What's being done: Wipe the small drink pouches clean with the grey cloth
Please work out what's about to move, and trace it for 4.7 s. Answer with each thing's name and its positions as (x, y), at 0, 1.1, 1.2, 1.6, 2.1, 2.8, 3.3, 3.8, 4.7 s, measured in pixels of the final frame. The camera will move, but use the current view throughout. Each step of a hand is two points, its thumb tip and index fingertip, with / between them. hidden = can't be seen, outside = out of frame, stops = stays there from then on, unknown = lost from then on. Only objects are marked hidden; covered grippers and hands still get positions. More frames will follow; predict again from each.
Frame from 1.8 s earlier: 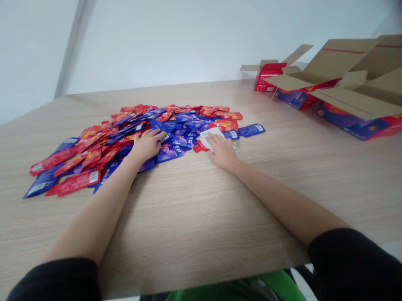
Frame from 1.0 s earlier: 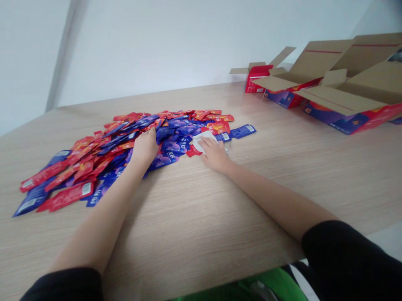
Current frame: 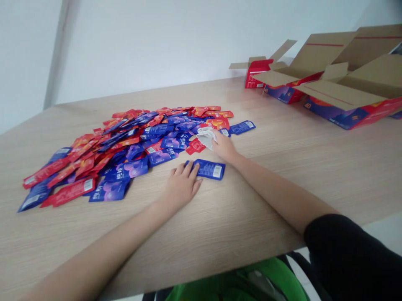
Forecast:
blue drink pouch: (210, 170) (216, 182) (234, 168) (220, 176) (212, 175) (212, 174) (214, 172) (221, 166) (215, 167)
light grey cloth: (207, 138) (223, 167) (213, 169) (236, 165) (223, 163) (224, 162) (228, 161) (219, 165) (220, 163)
left hand: (200, 179)/(199, 165) (217, 207)/(212, 182) (218, 208)/(211, 184) (219, 208)/(209, 183) (217, 203)/(207, 180) stops
right hand: (214, 137)/(209, 129) (219, 182)/(212, 169) (210, 186)/(204, 172) (231, 179)/(226, 163) (219, 177)/(213, 163) (220, 177)/(214, 163) (222, 174)/(217, 161) (221, 180)/(210, 169) (218, 174)/(212, 164)

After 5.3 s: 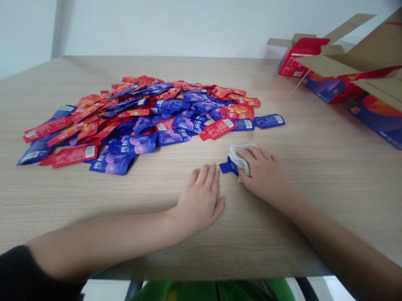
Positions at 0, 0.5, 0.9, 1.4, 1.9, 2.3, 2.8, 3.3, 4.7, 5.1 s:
blue drink pouch: (232, 166) (228, 174) (232, 165) (219, 167) (224, 169) (228, 169) (230, 168) (230, 168) (246, 158) (224, 168)
light grey cloth: (244, 158) (235, 162) (235, 163) (236, 162) (241, 161) (245, 160) (248, 159) (249, 160) (232, 163) (238, 161)
right hand: (239, 168)/(235, 155) (233, 172)/(227, 157) (228, 173)/(223, 157) (228, 176)/(223, 158) (231, 173)/(226, 157) (237, 170)/(233, 153) (237, 169)/(234, 152) (238, 169)/(235, 152) (224, 178)/(219, 159) (230, 172)/(227, 155)

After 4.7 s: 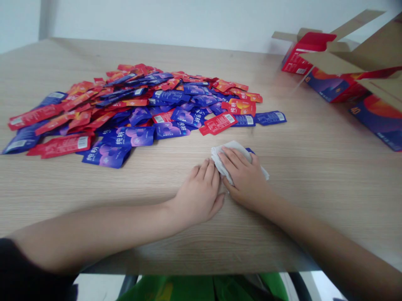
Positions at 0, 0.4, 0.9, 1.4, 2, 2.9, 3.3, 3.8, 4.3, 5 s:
blue drink pouch: (246, 154) (223, 163) (227, 163) (224, 163) (246, 153) (231, 164) (232, 163) (224, 163) (249, 155) (248, 155)
light grey cloth: (231, 159) (238, 157) (247, 156) (242, 156) (231, 158) (249, 157) (252, 154) (241, 155) (228, 158) (229, 160)
right hand: (223, 173)/(218, 155) (229, 168)/(227, 151) (236, 164)/(237, 147) (232, 168)/(231, 151) (223, 173)/(218, 156) (244, 162)/(240, 150) (243, 158)/(242, 145) (229, 164)/(228, 148) (220, 172)/(216, 154) (220, 174)/(220, 155)

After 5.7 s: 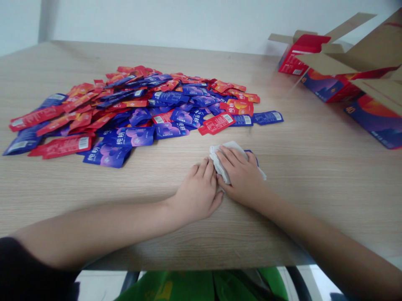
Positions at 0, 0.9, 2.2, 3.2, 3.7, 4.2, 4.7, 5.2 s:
blue drink pouch: (249, 156) (249, 154) (224, 163) (247, 153) (225, 162) (225, 162) (247, 153) (249, 156)
light grey cloth: (228, 158) (228, 158) (243, 157) (230, 158) (244, 158) (245, 157) (230, 158) (228, 158)
right hand: (219, 173)/(216, 153) (220, 174)/(216, 153) (229, 168)/(232, 148) (221, 174)/(218, 154) (230, 169)/(234, 148) (232, 165)/(234, 147) (221, 171)/(219, 153) (221, 173)/(218, 154)

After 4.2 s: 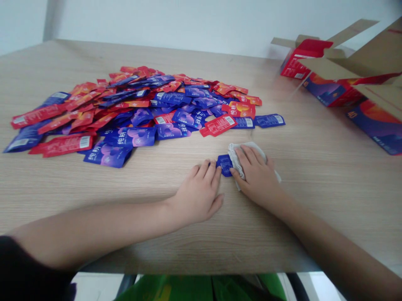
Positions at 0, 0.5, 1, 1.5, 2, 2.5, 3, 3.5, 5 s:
blue drink pouch: (226, 165) (249, 156) (251, 159) (250, 156) (222, 165) (228, 166) (222, 166) (251, 158) (230, 165)
light grey cloth: (247, 160) (231, 160) (229, 161) (233, 161) (239, 162) (246, 161) (237, 161) (229, 163) (251, 159)
left hand: (222, 195)/(220, 169) (223, 195)/(217, 175) (222, 195)/(219, 173) (223, 195)/(219, 172) (223, 195)/(220, 172) (223, 195)/(219, 170) (223, 195)/(218, 173) (223, 195)/(217, 178) (223, 195)/(220, 171)
right hand: (233, 167)/(235, 150) (222, 173)/(220, 155) (222, 175)/(219, 156) (226, 174)/(223, 155) (227, 173)/(226, 154) (234, 169)/(233, 151) (227, 172)/(227, 154) (223, 176)/(222, 156) (236, 167)/(238, 149)

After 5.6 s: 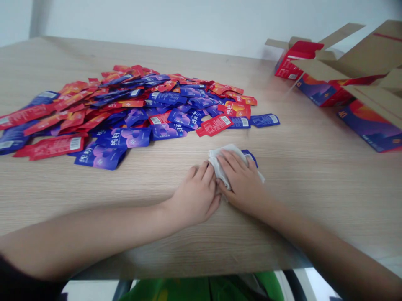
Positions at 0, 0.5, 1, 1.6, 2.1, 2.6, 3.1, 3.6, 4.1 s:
blue drink pouch: (248, 157) (248, 156) (224, 165) (232, 163) (248, 158) (248, 156) (225, 165) stops
light grey cloth: (227, 162) (228, 162) (241, 159) (232, 160) (227, 162) (231, 161) (243, 159) stops
right hand: (223, 175)/(221, 155) (223, 174)/(222, 155) (229, 169)/(230, 150) (225, 172)/(223, 153) (222, 174)/(220, 155) (224, 175)/(222, 155) (231, 169)/(231, 150) stops

